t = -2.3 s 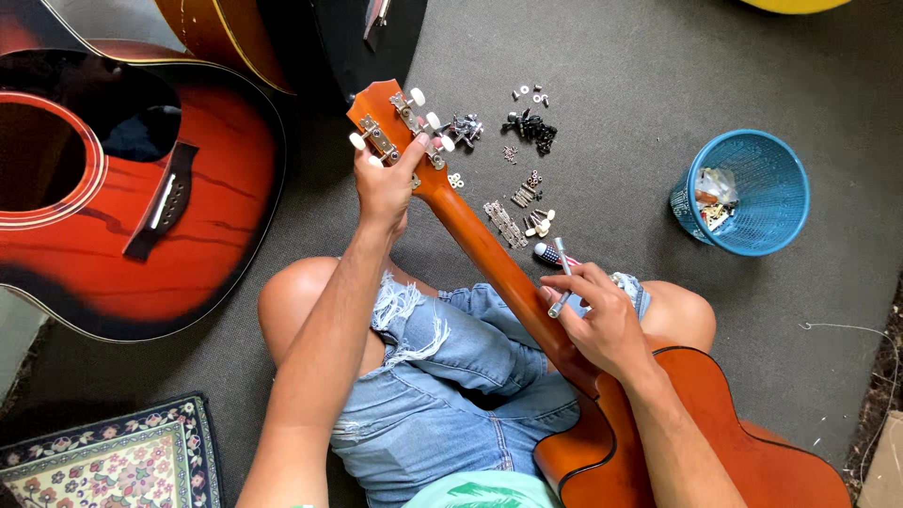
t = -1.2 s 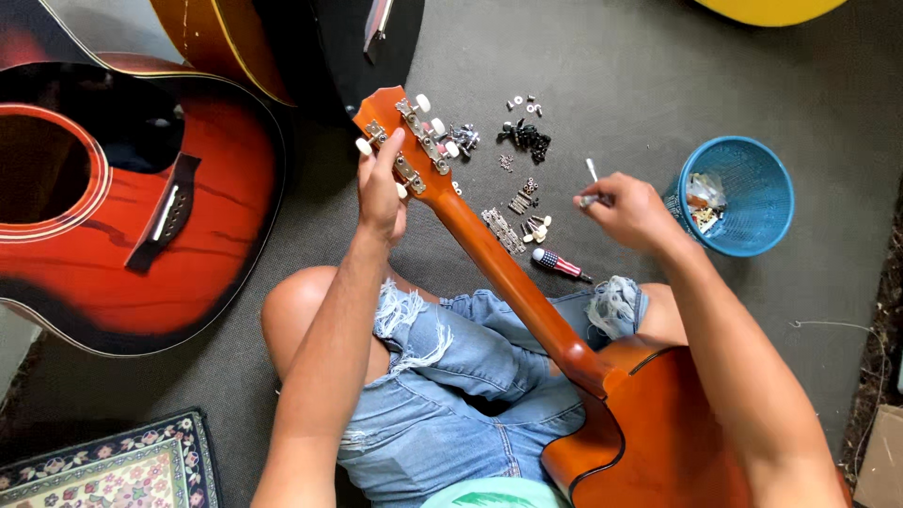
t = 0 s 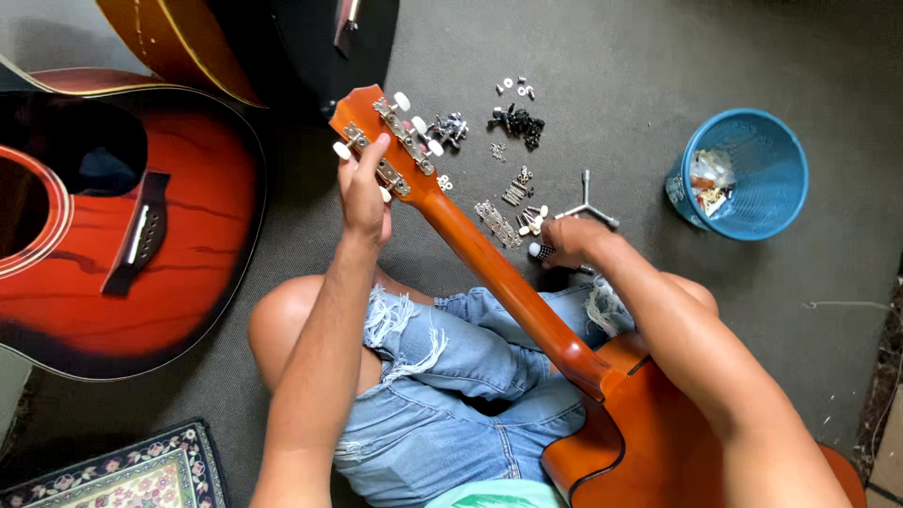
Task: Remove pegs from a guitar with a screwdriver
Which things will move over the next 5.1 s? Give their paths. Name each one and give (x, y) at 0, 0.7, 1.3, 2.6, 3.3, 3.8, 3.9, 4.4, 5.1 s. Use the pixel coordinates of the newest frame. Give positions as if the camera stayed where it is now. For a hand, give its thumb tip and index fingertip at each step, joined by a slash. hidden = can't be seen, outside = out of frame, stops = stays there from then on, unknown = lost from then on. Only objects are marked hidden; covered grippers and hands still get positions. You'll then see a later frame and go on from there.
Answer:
orange acoustic guitar: (576, 361) (553, 361) (571, 373) (584, 370) (585, 372) (580, 366) (580, 365) (575, 374) (575, 374)
stars-and-stripes screwdriver: (553, 255) (560, 200) (582, 246) (600, 240) (612, 240) (607, 243) (607, 245) (608, 278) (765, 367)
left hand: (402, 120)/(381, 116) (397, 115)/(371, 111) (374, 143)/(369, 127) (394, 166)/(359, 115) (434, 183)/(382, 117) (425, 176)/(377, 117) (411, 167)/(375, 122) (361, 125)/(376, 115) (394, 151)/(385, 134)
right hand: (547, 268)/(550, 248) (557, 213)/(561, 184) (578, 265)/(600, 236) (594, 258)/(614, 232) (606, 256)/(627, 228) (599, 257)/(619, 230) (601, 260)/(617, 231) (591, 291)/(594, 271) (745, 367)/(754, 398)

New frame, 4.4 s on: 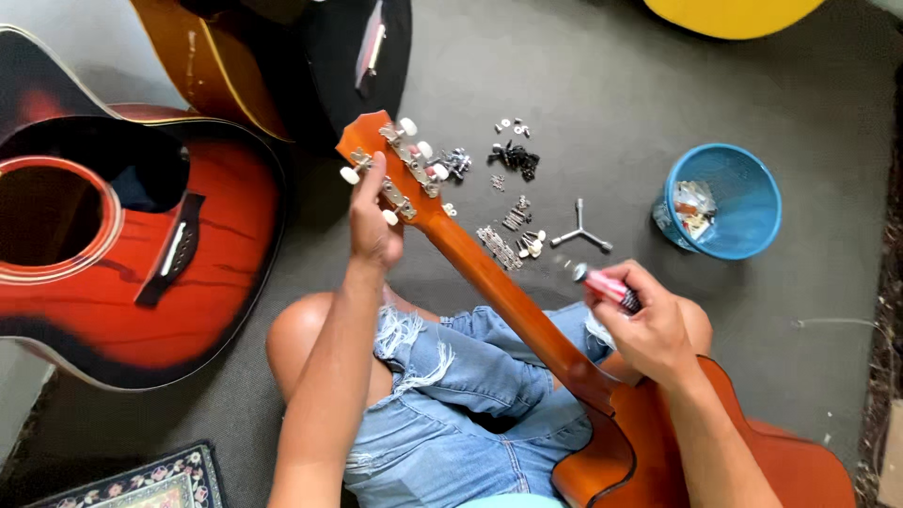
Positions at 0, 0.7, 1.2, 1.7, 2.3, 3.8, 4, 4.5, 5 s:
stars-and-stripes screwdriver: (604, 285) (755, 370) (787, 404) (749, 385) (744, 392) (516, 170) (518, 178) (496, 180) (499, 182)
left hand: (383, 149)/(395, 142) (408, 175)/(401, 161) (416, 176)/(408, 160) (439, 199)/(421, 187) (447, 194)/(419, 184) (448, 200)/(444, 188) (448, 197)/(447, 191) (450, 206)/(445, 198) (449, 206)/(434, 190)
right hand: (589, 300)/(591, 281) (736, 372)/(748, 402) (762, 403)/(777, 430) (730, 388)/(752, 418) (724, 391)/(744, 416) (508, 177)/(518, 155) (514, 172)/(516, 161) (494, 184)/(517, 151) (495, 187)/(519, 156)

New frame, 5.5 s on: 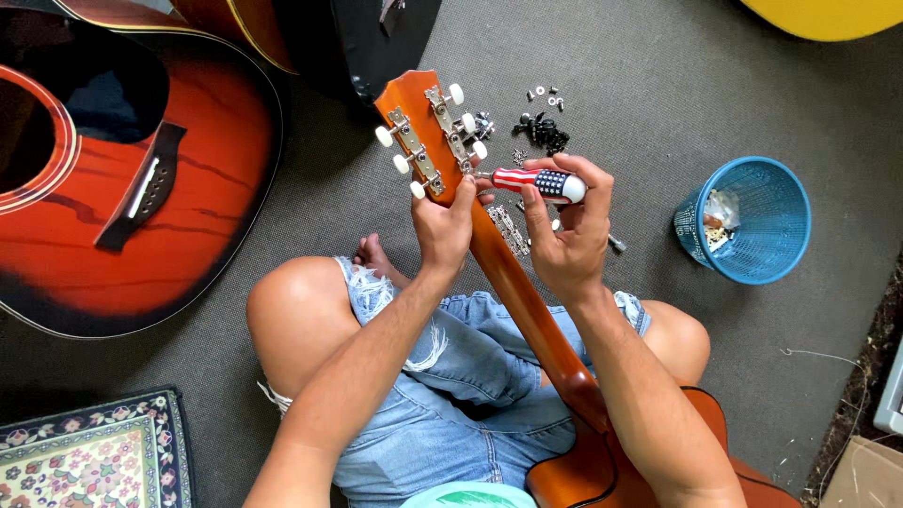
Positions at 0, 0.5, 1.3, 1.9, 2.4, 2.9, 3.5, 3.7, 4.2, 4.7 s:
stars-and-stripes screwdriver: (533, 182) (528, 185) (523, 184) (515, 182) (506, 184) (499, 181) stops
right hand: (529, 189)/(561, 157) (523, 193)/(553, 158) (519, 193)/(547, 158) (519, 192)/(547, 137) (493, 189)/(512, 168) (489, 183)/(509, 171) (484, 181)/(504, 171) (486, 178)/(507, 166) (488, 178)/(508, 166) (486, 182)/(497, 167)

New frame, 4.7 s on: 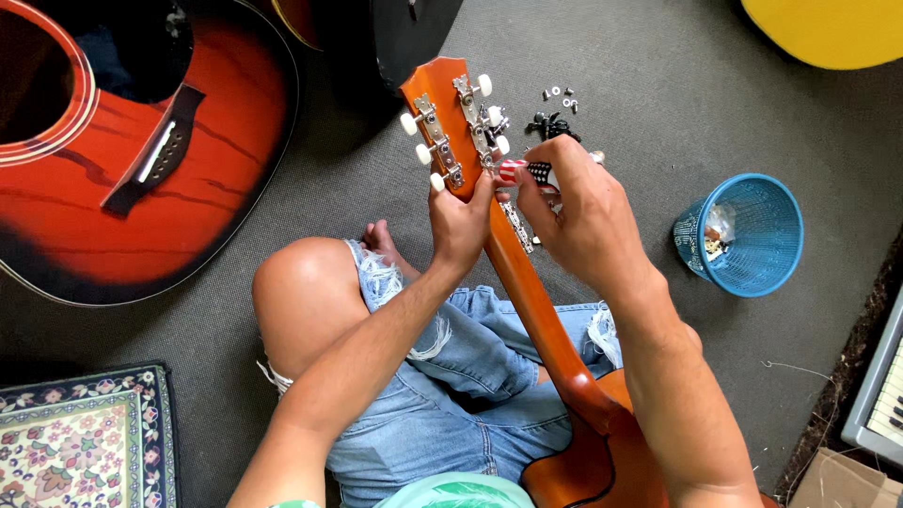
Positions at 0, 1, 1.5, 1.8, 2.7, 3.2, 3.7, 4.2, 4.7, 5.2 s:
right hand: (518, 173)/(530, 159) (543, 166)/(551, 161) (548, 165)/(554, 159) (530, 180)/(537, 163) (512, 176)/(524, 157) (524, 162)/(540, 140) (520, 166)/(531, 134) (527, 158)/(543, 129) (529, 159)/(541, 133) (530, 162)/(547, 125)

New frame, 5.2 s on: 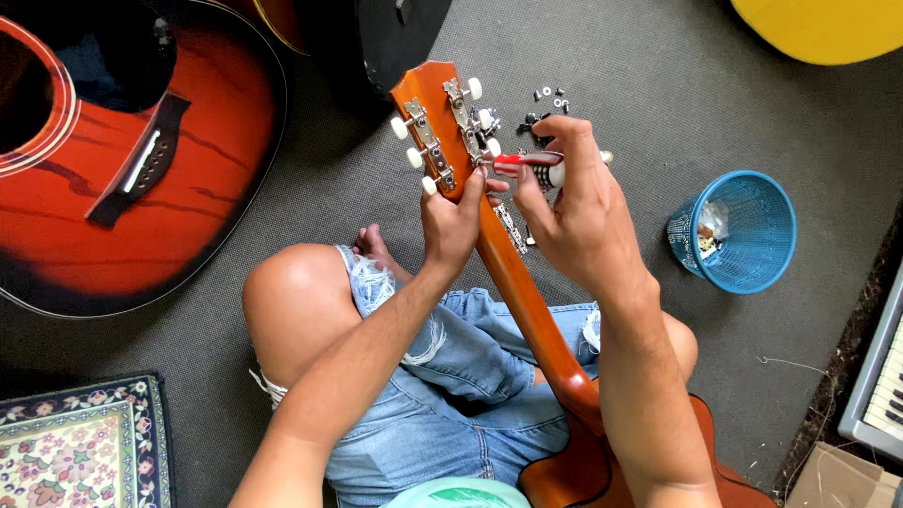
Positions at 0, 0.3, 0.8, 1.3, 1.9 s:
left hand: (479, 172)/(483, 164) (479, 171)/(484, 160) (479, 169)/(492, 162) (480, 171)/(496, 180) (477, 172)/(499, 181)

